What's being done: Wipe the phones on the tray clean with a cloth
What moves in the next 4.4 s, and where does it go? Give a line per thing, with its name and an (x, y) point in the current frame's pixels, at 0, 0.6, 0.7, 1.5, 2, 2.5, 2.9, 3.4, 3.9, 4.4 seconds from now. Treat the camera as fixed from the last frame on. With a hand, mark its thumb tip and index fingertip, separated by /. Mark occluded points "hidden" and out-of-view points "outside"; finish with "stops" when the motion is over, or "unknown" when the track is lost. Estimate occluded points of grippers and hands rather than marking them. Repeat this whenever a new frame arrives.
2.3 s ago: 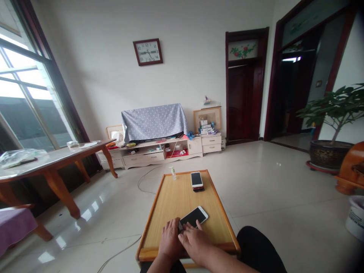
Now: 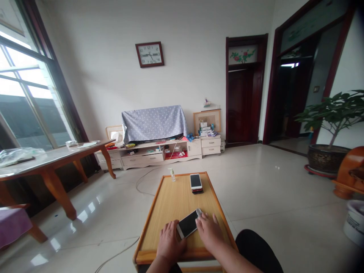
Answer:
small white wiping cloth: (199, 213) (193, 217) (184, 224) (188, 219) (184, 223) (180, 225) (193, 211) (195, 207) (187, 214) (179, 220)
right hand: (197, 219)/(196, 219) (191, 222)/(190, 219) (184, 231)/(182, 227) (191, 224)/(186, 223) (186, 228)/(181, 224) (181, 232)/(176, 227) (192, 217)/(192, 212) (194, 214)/(193, 209) (188, 220)/(185, 213) (180, 228)/(177, 222)

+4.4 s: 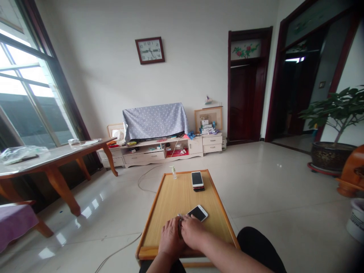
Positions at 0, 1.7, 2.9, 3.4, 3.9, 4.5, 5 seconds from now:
small white wiping cloth: (180, 218) (184, 227) (191, 221) (191, 217) (192, 214) (194, 212) (196, 210)
right hand: (182, 225)/(179, 219) (183, 236)/(186, 239) (189, 229)/(195, 230) (190, 225)/(195, 227) (192, 220)/(194, 221) (194, 219)/(197, 221) (196, 218)/(197, 218)

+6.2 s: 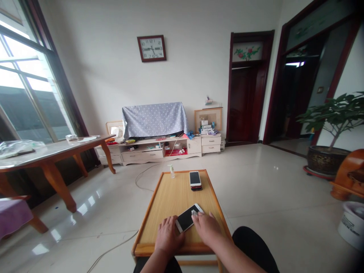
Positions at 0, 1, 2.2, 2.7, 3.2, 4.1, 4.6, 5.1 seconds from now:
small white wiping cloth: (194, 214) (195, 211) (188, 214) (177, 222) (186, 212) (179, 218) (177, 218) (186, 206)
right hand: (194, 215)/(194, 218) (193, 214)/(194, 217) (188, 218)/(187, 216) (176, 228)/(172, 225) (185, 218)/(185, 211) (181, 223)/(175, 220) (179, 222)/(175, 216) (189, 214)/(186, 206)

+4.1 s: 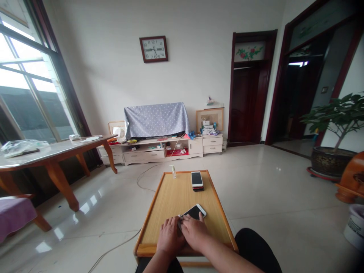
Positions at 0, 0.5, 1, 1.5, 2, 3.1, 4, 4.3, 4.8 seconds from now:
white smartphone with rose-gold back: (192, 217) (191, 217) (189, 219) (191, 219) (191, 218) (191, 217) (190, 206) (182, 204) (183, 204)
small white wiping cloth: (181, 218) (179, 218) (189, 207) (187, 220) (193, 215) (196, 215) (206, 208) (204, 207) (203, 207)
left hand: (182, 232)/(181, 221) (182, 232)/(179, 219) (181, 234)/(178, 218) (182, 234)/(180, 221) (183, 234)/(181, 221) (184, 232)/(181, 221) (181, 213)/(181, 218) (172, 203)/(174, 207) (173, 206)/(173, 207)
right hand: (183, 223)/(177, 220) (182, 222)/(177, 217) (191, 214)/(188, 207) (191, 233)/(187, 220) (196, 228)/(193, 216) (202, 218)/(198, 220) (207, 206)/(205, 203) (206, 207)/(203, 205) (206, 207)/(203, 205)

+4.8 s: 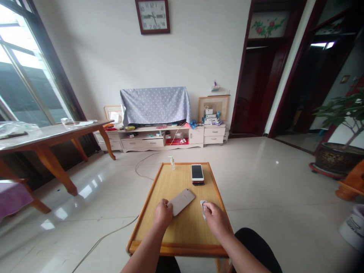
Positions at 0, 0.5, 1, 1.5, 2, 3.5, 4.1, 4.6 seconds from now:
white smartphone with rose-gold back: (181, 202) (180, 202) (176, 200) (172, 195) (175, 193) stops
small white wiping cloth: (203, 208) (202, 207) (186, 194) (180, 189) (180, 188) (167, 190) (173, 191) (180, 186)
left hand: (170, 205)/(169, 205) (174, 211)/(168, 204) (170, 213)/(167, 203) (168, 207)/(165, 197) (170, 205)/(167, 195) stops
right hand: (207, 209)/(204, 206) (205, 206)/(203, 207) (188, 192)/(186, 194) (185, 193)/(181, 193) (183, 195)/(180, 190) (167, 204)/(165, 195) (173, 202)/(173, 194) (179, 195)/(179, 187)

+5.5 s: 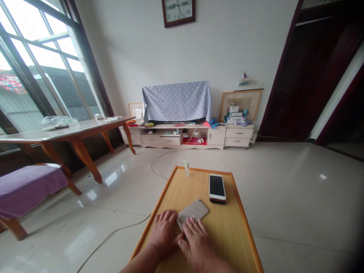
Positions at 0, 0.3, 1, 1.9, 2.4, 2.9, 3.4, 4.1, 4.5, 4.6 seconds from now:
small white wiping cloth: (183, 220) (198, 207) (181, 221) (181, 218) (178, 220) (176, 221) (189, 208) (194, 204) (180, 213) (178, 215)
left hand: (183, 233)/(180, 216) (182, 235)/(180, 216) (182, 234)/(179, 216) (181, 236)/(178, 219) (180, 238)/(178, 220) stops
right hand: (180, 241)/(183, 222) (191, 225)/(196, 212) (179, 244)/(181, 226) (182, 229)/(182, 217) (175, 237)/(176, 222) (174, 238)/(173, 223) (187, 222)/(188, 212) (193, 214)/(193, 205) (181, 228)/(180, 215) (178, 232)/(175, 219)

